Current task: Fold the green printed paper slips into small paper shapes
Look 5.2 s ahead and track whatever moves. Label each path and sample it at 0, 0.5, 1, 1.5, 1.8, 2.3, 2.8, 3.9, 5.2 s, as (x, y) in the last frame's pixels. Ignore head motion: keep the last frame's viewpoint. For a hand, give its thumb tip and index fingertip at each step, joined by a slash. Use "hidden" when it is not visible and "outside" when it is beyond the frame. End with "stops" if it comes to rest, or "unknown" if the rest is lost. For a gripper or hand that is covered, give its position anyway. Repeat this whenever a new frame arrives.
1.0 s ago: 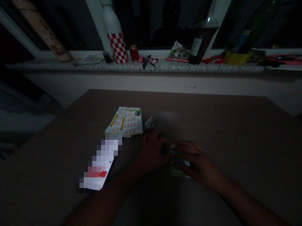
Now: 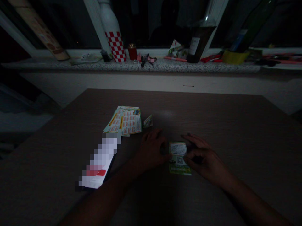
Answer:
green printed paper slip: (179, 158) (179, 158) (180, 158) (180, 158) (180, 158) (180, 158) (181, 158) (182, 158) (184, 153)
left hand: (171, 158)/(165, 148) (171, 157)/(179, 151) (175, 164)/(183, 163) (177, 166)/(183, 167) (176, 166)/(184, 167) (177, 167)/(182, 168) (176, 166)/(182, 167) (180, 164)/(184, 163) (177, 148)/(176, 150)
right hand: (186, 159)/(186, 163) (188, 159)/(187, 163) (190, 156)/(191, 159) (189, 150)/(189, 154) (187, 142)/(187, 146) (187, 147)/(188, 150) (193, 170)/(194, 165) (188, 154)/(183, 150) (192, 161)/(190, 161)

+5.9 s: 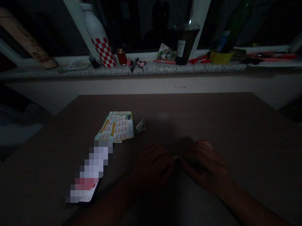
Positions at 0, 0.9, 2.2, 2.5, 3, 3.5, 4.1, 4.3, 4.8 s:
green printed paper slip: (177, 158) (176, 155) (178, 169) (178, 166) (182, 170) (182, 170) (182, 171) (182, 171) (180, 168)
left hand: (173, 161)/(174, 162) (163, 153)/(162, 153) (168, 154)/(165, 157) (171, 157)/(169, 161) (175, 165)/(175, 164) (176, 164)/(175, 165) (175, 163)/(175, 165) (175, 163)/(175, 165) (173, 161)/(173, 164)
right hand: (183, 159)/(184, 160) (189, 153)/(189, 152) (190, 179)/(174, 151) (180, 176)/(175, 159) (178, 169)/(183, 165) (177, 168)/(183, 166) (177, 169)/(183, 167) (177, 170)/(183, 167) (180, 164)/(180, 162)

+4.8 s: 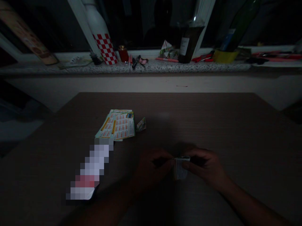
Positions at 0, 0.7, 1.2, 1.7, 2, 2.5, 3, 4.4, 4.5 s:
green printed paper slip: (181, 168) (180, 168) (179, 168) (178, 167) (178, 166) (177, 166) (177, 166) stops
left hand: (174, 161)/(174, 164) (173, 163)/(176, 163) (175, 164)/(176, 163) (174, 162)/(176, 163) (171, 161)/(174, 162) (172, 159)/(172, 161) (171, 158)/(171, 160) (169, 157)/(169, 158) (169, 157)/(170, 158)
right hand: (181, 164)/(182, 162) (185, 163)/(185, 163) (186, 164)/(185, 166) (188, 162)/(187, 163) (187, 161)/(185, 159) (186, 161)/(186, 164) (186, 161)/(186, 164) (184, 163)/(184, 166) (184, 163)/(184, 166)

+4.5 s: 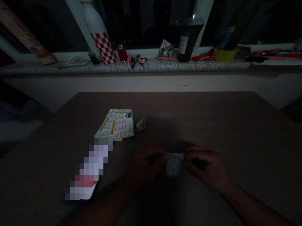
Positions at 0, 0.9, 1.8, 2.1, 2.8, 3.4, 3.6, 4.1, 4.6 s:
green printed paper slip: (174, 164) (174, 162) (180, 163) (179, 163) (178, 162) (178, 160) (178, 160) (175, 159) (175, 156)
left hand: (168, 156)/(169, 157) (166, 154)/(167, 157) (172, 164)/(174, 162) (176, 166)/(178, 166) (172, 165)/(177, 165) (171, 163)/(173, 163) (170, 163)/(172, 162) (173, 167)/(174, 148) (176, 171)/(173, 145)
right hand: (183, 162)/(183, 165) (182, 163)/(182, 166) (187, 160)/(186, 162) (183, 166)/(181, 166) (187, 165)/(182, 163) (188, 162)/(186, 161) (188, 163)/(186, 160) (188, 158)/(189, 162) (189, 158)/(181, 155)

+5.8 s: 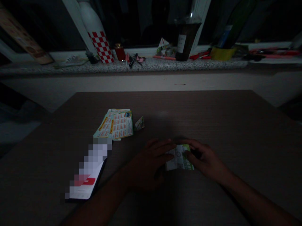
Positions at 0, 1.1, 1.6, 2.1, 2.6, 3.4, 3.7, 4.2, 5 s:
green printed paper slip: (180, 158) (177, 160) (176, 146) (174, 158) (176, 161) (174, 159) (174, 162) (175, 160) (179, 164)
left hand: (160, 172)/(178, 159) (168, 172)/(178, 164) (169, 157)/(173, 156) (172, 158)/(171, 151) (171, 160)/(171, 157) (172, 169)/(176, 168) (169, 167)/(173, 166) (171, 167)/(174, 160) (176, 171)/(180, 174)
right hand: (187, 153)/(179, 143) (182, 165)/(173, 155) (181, 158)/(180, 144) (179, 159)/(176, 160) (184, 158)/(181, 158) (180, 171)/(176, 169) (181, 171)/(177, 171) (184, 166)/(180, 166) (180, 172)/(181, 174)

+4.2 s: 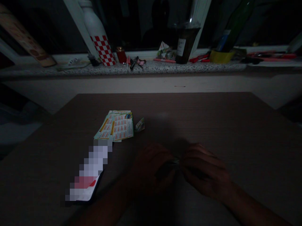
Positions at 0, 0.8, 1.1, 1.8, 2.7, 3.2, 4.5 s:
green printed paper slip: (176, 161) (179, 165) (179, 166) (174, 161) (178, 155) (179, 156) (177, 158)
left hand: (171, 169)/(175, 161) (176, 173)/(180, 175) (176, 173)/(181, 176) (160, 158)/(163, 158) (176, 170)/(173, 149) (167, 159)/(167, 137) (167, 167)/(173, 166)
right hand: (184, 168)/(181, 167) (181, 173)/(181, 176) (182, 172)/(182, 175) (192, 157)/(191, 158) (191, 160)/(187, 150) (186, 153)/(183, 147) (183, 166)/(175, 157)

